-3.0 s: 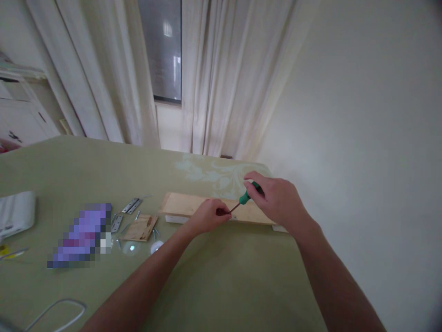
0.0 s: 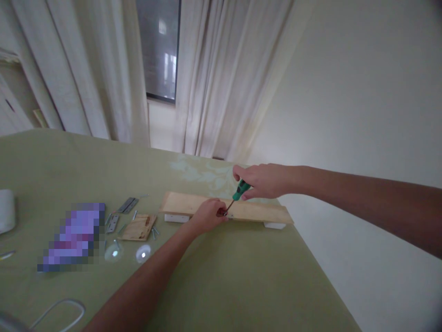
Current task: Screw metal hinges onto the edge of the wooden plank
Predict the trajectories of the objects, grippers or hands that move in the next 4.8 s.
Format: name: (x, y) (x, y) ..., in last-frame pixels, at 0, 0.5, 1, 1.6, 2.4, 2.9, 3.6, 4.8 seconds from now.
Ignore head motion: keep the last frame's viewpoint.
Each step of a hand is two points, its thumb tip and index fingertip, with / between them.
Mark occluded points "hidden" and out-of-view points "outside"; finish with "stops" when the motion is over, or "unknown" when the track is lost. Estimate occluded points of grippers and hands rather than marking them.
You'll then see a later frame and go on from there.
right hand: (237, 198)/(237, 184) (231, 184)/(242, 182) (239, 196)/(241, 185) (241, 196)/(243, 184) (233, 191)/(238, 181) (238, 193)/(237, 181) (238, 191)/(243, 189) unknown

